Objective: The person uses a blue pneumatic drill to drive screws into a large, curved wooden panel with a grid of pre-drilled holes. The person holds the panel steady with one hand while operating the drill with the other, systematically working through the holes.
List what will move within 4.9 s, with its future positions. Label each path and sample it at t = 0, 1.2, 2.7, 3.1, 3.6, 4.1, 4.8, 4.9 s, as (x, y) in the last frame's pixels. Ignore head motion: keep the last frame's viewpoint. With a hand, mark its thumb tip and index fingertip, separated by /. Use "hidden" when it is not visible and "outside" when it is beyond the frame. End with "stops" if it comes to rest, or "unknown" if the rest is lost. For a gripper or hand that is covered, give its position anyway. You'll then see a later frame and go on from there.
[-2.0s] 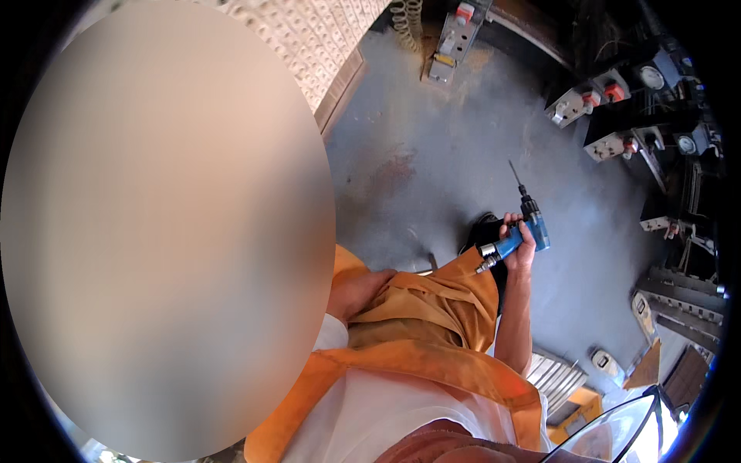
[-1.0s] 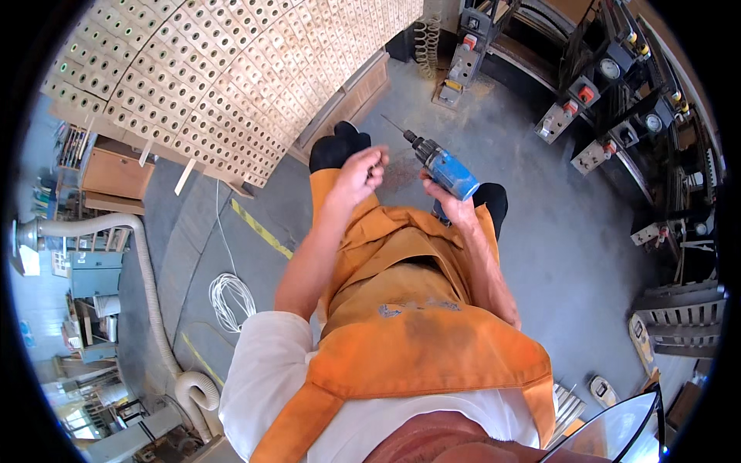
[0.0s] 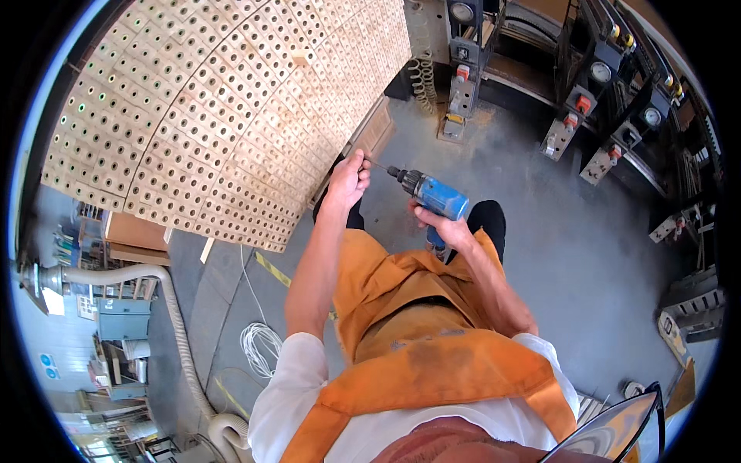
blue pneumatic drill: (437, 196) (420, 154) (419, 143) (434, 148) (426, 149) (420, 138) (438, 152) (437, 154)
handful of brass screw inserts: (359, 174) (362, 142) (373, 163) (359, 145) (364, 135) (366, 157) (360, 151) (361, 151)
left hand: (359, 151)/(369, 157) (360, 125)/(365, 121) (372, 146)/(382, 146) (359, 128)/(367, 130) (361, 119)/(369, 120) (368, 141)/(374, 141) (361, 129)/(369, 132) (361, 129)/(369, 133)
right hand: (417, 210)/(414, 202) (404, 162)/(402, 158) (402, 153)/(400, 149) (417, 158)/(415, 154) (407, 158)/(405, 154) (402, 149)/(400, 144) (422, 165)/(418, 162) (420, 166)/(417, 162)

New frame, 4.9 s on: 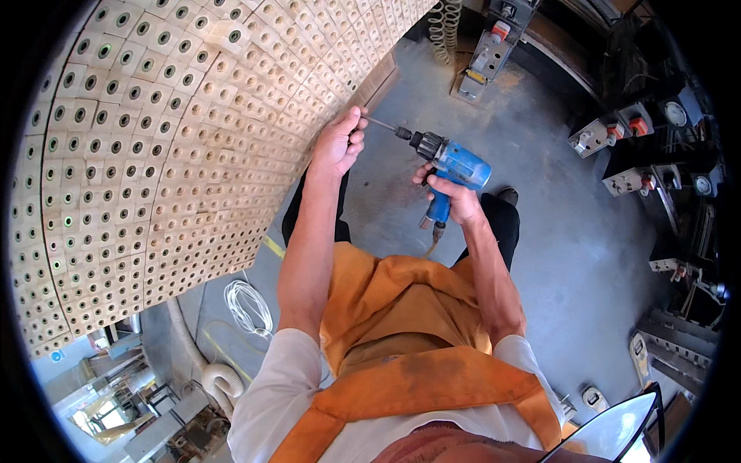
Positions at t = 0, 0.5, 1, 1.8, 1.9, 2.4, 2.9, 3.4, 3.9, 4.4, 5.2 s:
blue pneumatic drill: (457, 163) (440, 140) (436, 128) (464, 156) (459, 160) (438, 138) (436, 125) (443, 131) (462, 152) (440, 124) (437, 118)
handful of brass screw inserts: (351, 138) (355, 114) (347, 148) (349, 128) (348, 123) (345, 103) (357, 152) (338, 140) (348, 111) (345, 100) (341, 147)
left hand: (353, 108)/(364, 111) (351, 86)/(359, 80) (348, 125)/(357, 124) (350, 102)/(363, 111) (356, 96)/(364, 109) (340, 77)/(355, 73) (360, 125)/(370, 128) (334, 110)/(347, 112) (350, 82)/(361, 90) (337, 72)/(354, 74) (344, 117)/(357, 114)
right hand: (431, 177)/(427, 167) (412, 149)/(409, 141) (409, 143)/(406, 133) (439, 176)/(433, 163) (434, 178)/(430, 165) (410, 151)/(407, 141) (408, 142)/(407, 131) (413, 146)/(409, 134) (433, 167)/(429, 152) (409, 137)/(406, 127) (409, 134)/(404, 123)

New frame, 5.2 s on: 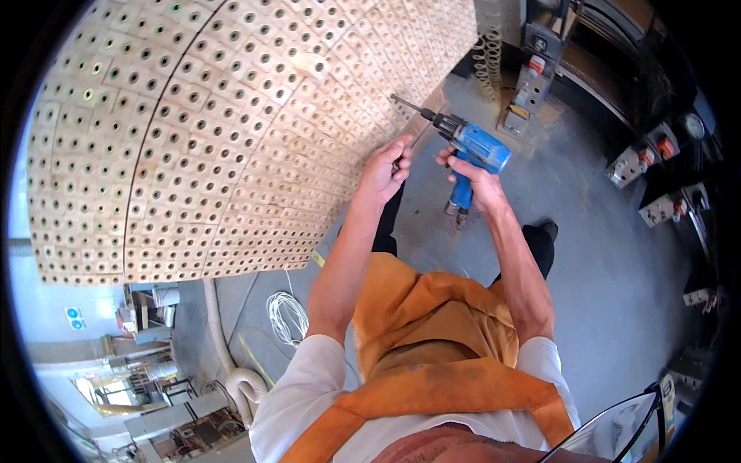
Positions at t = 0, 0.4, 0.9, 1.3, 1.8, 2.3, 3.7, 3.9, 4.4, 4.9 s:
blue pneumatic drill: (476, 145) (502, 170) (480, 147) (476, 138) (494, 162) (475, 152) (503, 198) (493, 203) (473, 161) (468, 155)
handful of brass screw inserts: (395, 168) (393, 149) (396, 120) (412, 173) (385, 141) (390, 126) (390, 171) (391, 158) (393, 133) (412, 193)
left hand: (399, 142)/(409, 140) (396, 119)/(407, 124) (389, 97)/(403, 95) (414, 150)/(425, 151) (382, 117)/(393, 118) (381, 102)/(395, 101) (392, 143)/(405, 148) (402, 142)/(412, 148) (386, 111)/(397, 109) (416, 168)/(423, 172)
right hand: (452, 158)/(449, 148) (478, 185)/(473, 175) (453, 158)/(450, 151) (449, 152)/(447, 144) (469, 180)/(464, 168) (446, 166)/(445, 156) (478, 215)/(473, 201) (470, 220)/(468, 207) (444, 172)/(442, 163) (442, 169)/(439, 161)

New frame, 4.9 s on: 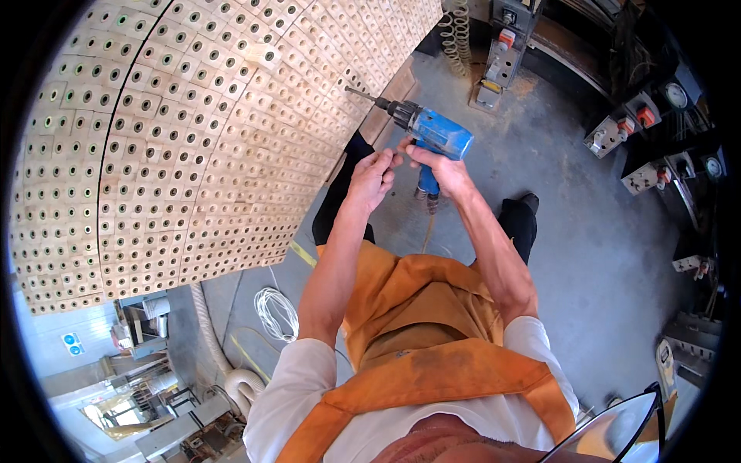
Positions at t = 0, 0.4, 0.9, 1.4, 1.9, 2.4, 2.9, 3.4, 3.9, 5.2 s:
blue pneumatic drill: (438, 132) (465, 156) (442, 142) (439, 137) (467, 166) (450, 156) (446, 143) (438, 142) (464, 163) (443, 148)
handful of brass screw inserts: (383, 176) (357, 142) (363, 129) (378, 183) (363, 151) (365, 129) (368, 130) (373, 175) (365, 150) (376, 160)
left hand: (386, 151)/(393, 153) (353, 117)/(365, 119) (362, 108)/(370, 106) (376, 163)/(387, 168) (360, 128)/(372, 133) (362, 108)/(374, 106) (366, 109)/(372, 105) (373, 153)/(385, 158) (362, 128)/(372, 131) (378, 136)/(385, 137)
right hand: (411, 149)/(408, 141) (441, 176)/(437, 163) (414, 155)/(412, 147) (414, 152)/(412, 142) (445, 185)/(440, 176) (426, 168)/(424, 160) (420, 156)/(418, 149) (415, 155)/(413, 145) (443, 181)/(438, 172) (420, 160)/(418, 151)

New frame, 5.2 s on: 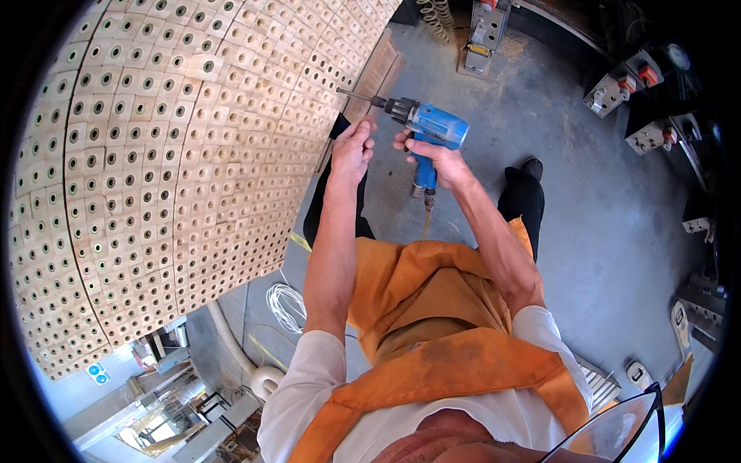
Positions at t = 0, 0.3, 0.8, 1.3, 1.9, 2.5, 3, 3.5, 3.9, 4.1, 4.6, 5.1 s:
blue pneumatic drill: (435, 125) (457, 144) (442, 132) (436, 131) (435, 127) (460, 158) (464, 161) (436, 150) (434, 145) (433, 139) (429, 138) (464, 158)
handful of brass screw inserts: (364, 146) (354, 135) (357, 120) (356, 127) (389, 172) (359, 134) hidden hidden hidden hidden hidden hidden
left hand: (363, 120)/(370, 120) (347, 112)/(358, 113) (351, 97)/(357, 90) (353, 104)/(356, 99) (379, 152)/(389, 152) (353, 115)/(365, 124) (361, 116)/(371, 129) (345, 109)/(353, 101) (346, 109)/(352, 101) (347, 111)/(353, 103) (392, 192)/(403, 191) (419, 332)/(423, 327)
right hand: (411, 142)/(407, 132) (435, 165)/(429, 154) (414, 147)/(412, 138) (411, 146)/(408, 138) (412, 143)/(409, 134) (438, 177)/(434, 166) (441, 180)/(436, 169) (410, 165)/(408, 155) (409, 159)/(406, 150) (408, 156)/(406, 148) (405, 156)/(402, 146) (443, 172)/(441, 165)

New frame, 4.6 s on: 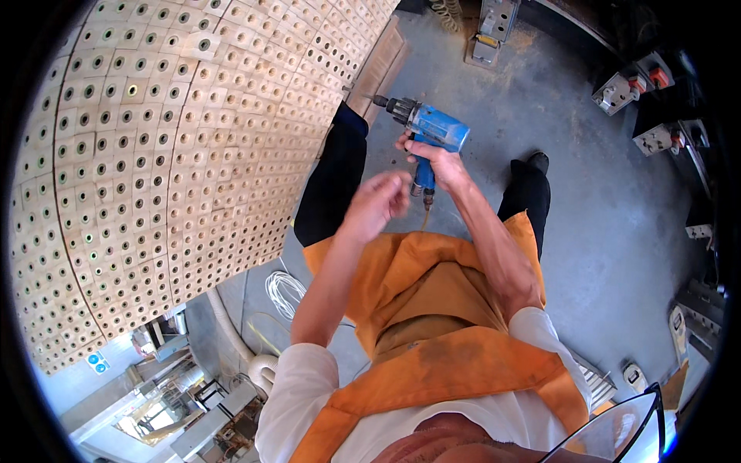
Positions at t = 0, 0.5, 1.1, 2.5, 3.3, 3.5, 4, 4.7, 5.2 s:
blue pneumatic drill: (435, 126) (471, 148) (476, 159) (526, 172) (512, 179) (504, 181) (487, 180) (470, 182) (468, 177)
handful of brass screw inserts: hidden hidden hidden hidden (383, 238) (375, 209) (364, 183) (352, 160) (350, 160)
left hand: (396, 180)/(408, 179) (419, 325)/(424, 320) (438, 284)/(447, 270) (469, 321)/(465, 312) (384, 209)/(402, 206) (368, 185)/(392, 179) (361, 161)/(376, 151) (348, 134)/(360, 133) (358, 130)/(367, 134)
right hand: (410, 143)/(408, 134) (449, 162)/(447, 154) (467, 163)/(468, 163) (505, 175)/(506, 181) (493, 187)/(493, 180) (484, 192)/(484, 183) (461, 197)/(462, 181) (442, 203)/(438, 183) (440, 198)/(436, 181)

